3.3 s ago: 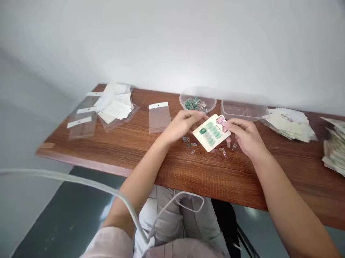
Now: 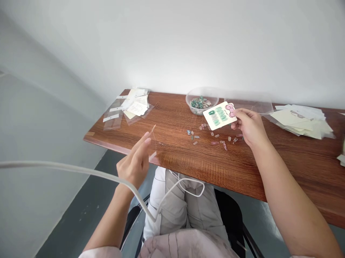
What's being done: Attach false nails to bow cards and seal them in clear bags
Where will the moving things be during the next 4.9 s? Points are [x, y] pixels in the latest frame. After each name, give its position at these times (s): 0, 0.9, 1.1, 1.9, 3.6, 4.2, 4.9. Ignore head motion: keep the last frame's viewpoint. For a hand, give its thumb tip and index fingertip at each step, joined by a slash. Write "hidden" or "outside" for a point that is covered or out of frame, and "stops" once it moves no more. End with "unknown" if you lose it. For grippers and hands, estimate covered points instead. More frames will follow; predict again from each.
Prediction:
clear bag with white header: [152, 145] [150, 151] [164, 150] [156, 153] [164, 147] [171, 152] [176, 154]
left hand: [146, 151]/[148, 139] [140, 150]/[147, 138] [156, 154]/[172, 144] [170, 154]/[168, 145] [165, 136]/[160, 136] [169, 134]/[169, 130] [180, 140]/[177, 138]

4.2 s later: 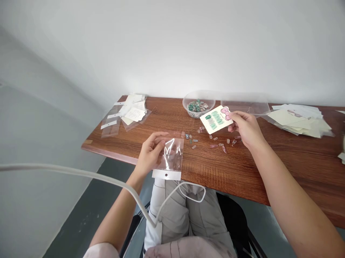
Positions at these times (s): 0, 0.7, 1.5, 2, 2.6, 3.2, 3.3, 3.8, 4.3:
bow card with green false nails: [217, 119] [216, 119] [217, 116] [203, 124] [195, 134] stops
clear bag with white header: [169, 158] [174, 160] [179, 158] [186, 163] [187, 162] [186, 164] stops
left hand: [167, 140]/[167, 135] [178, 145]/[175, 144] [182, 148]/[176, 145] [191, 149]/[183, 148] [192, 152]/[186, 148] [189, 144]/[174, 149] [188, 142]/[174, 149] [188, 142]/[171, 148] [185, 139]/[169, 147]
right hand: [225, 116]/[226, 119] [226, 116]/[226, 119] [227, 113]/[228, 118] [217, 120]/[215, 125] [207, 128]/[205, 133] stops

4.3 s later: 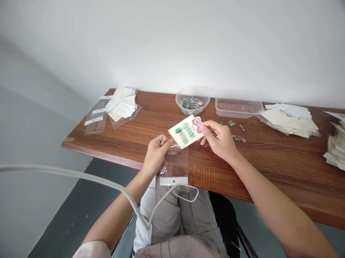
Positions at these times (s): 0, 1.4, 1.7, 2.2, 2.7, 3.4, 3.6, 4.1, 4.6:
bow card with green false nails: [187, 131] [187, 140] [187, 144] [186, 149] [185, 152] [181, 160] [182, 159] [177, 158] [180, 156]
clear bag with white header: [175, 164] [175, 168] [175, 168] [175, 169] [175, 170] [177, 167] [177, 166] [176, 161] [179, 159]
left hand: [177, 138]/[160, 147] [182, 153]/[179, 145] [183, 155]/[182, 147] [185, 158]/[185, 149] [185, 158]/[185, 150] [185, 161]/[188, 151] [186, 157]/[188, 149] [187, 150]/[185, 138] [187, 140]/[183, 131]
right hand: [200, 127]/[198, 133] [200, 135]/[200, 141] [201, 139]/[200, 145] [199, 144]/[199, 150] [196, 146]/[200, 154] [190, 154]/[196, 162] [190, 153]/[188, 155] [190, 156]/[180, 153] [191, 150]/[183, 135]

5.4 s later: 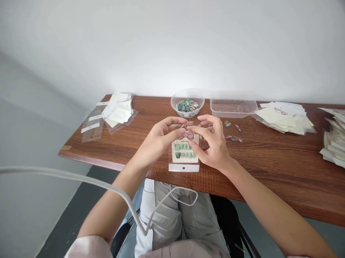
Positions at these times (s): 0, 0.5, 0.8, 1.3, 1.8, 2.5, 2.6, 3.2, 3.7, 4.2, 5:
bow card with green false nails: [185, 148] [185, 154] [184, 153] [186, 143] [188, 139] [190, 142] [188, 142] [190, 146] [193, 154] [189, 150] [188, 148]
clear bag with white header: [185, 150] [184, 156] [183, 155] [185, 144] [187, 142] [189, 146] [188, 146] [189, 150] [192, 158] [188, 153] [187, 152]
left hand: [188, 129]/[187, 124] [192, 133]/[188, 126] [193, 133]/[189, 126] [187, 124]/[187, 121] [183, 124]/[177, 106] [185, 129]/[189, 128] [185, 129]/[189, 127] [185, 131]/[190, 130] [181, 138]/[186, 139] [186, 133]/[185, 142] [185, 131]/[184, 140]
right hand: [191, 140]/[187, 131] [191, 141]/[191, 137] [191, 141]/[191, 138] [193, 132]/[200, 114] [194, 127]/[194, 132] [195, 128]/[193, 130] [195, 129]/[193, 130] [195, 133]/[191, 130] [201, 137]/[196, 141] [208, 143]/[201, 151] [193, 136]/[208, 137]

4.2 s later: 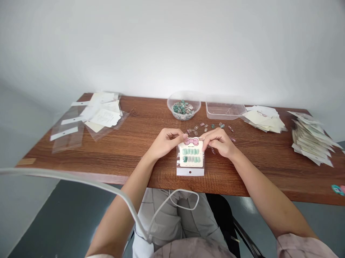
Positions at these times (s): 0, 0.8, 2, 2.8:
bow card with green false nails: [191, 153] [190, 151] [194, 150] [199, 122]
clear bag with white header: [191, 156] [190, 154] [195, 154] [200, 126]
left hand: [189, 136]/[186, 144] [187, 133]/[185, 143] [187, 141]/[193, 137] [183, 133]/[184, 123]
right hand: [208, 144]/[203, 153] [195, 139]/[209, 139] [198, 136]/[209, 136] [206, 126]/[207, 130]

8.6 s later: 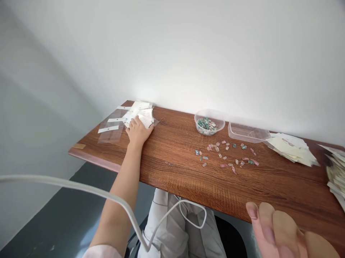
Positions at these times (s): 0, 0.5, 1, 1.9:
blank bow card: hidden hidden [158, 117] [200, 149]
clear packet of white sheets: [146, 120] [146, 119] [164, 124] [164, 121]
left hand: [153, 125]/[138, 117] [152, 124]/[134, 114] [158, 122]/[151, 113] [197, 141]/[204, 148]
right hand: outside/[280, 240] [306, 255]/[272, 238] [262, 211]/[246, 210] [207, 144]/[206, 132]

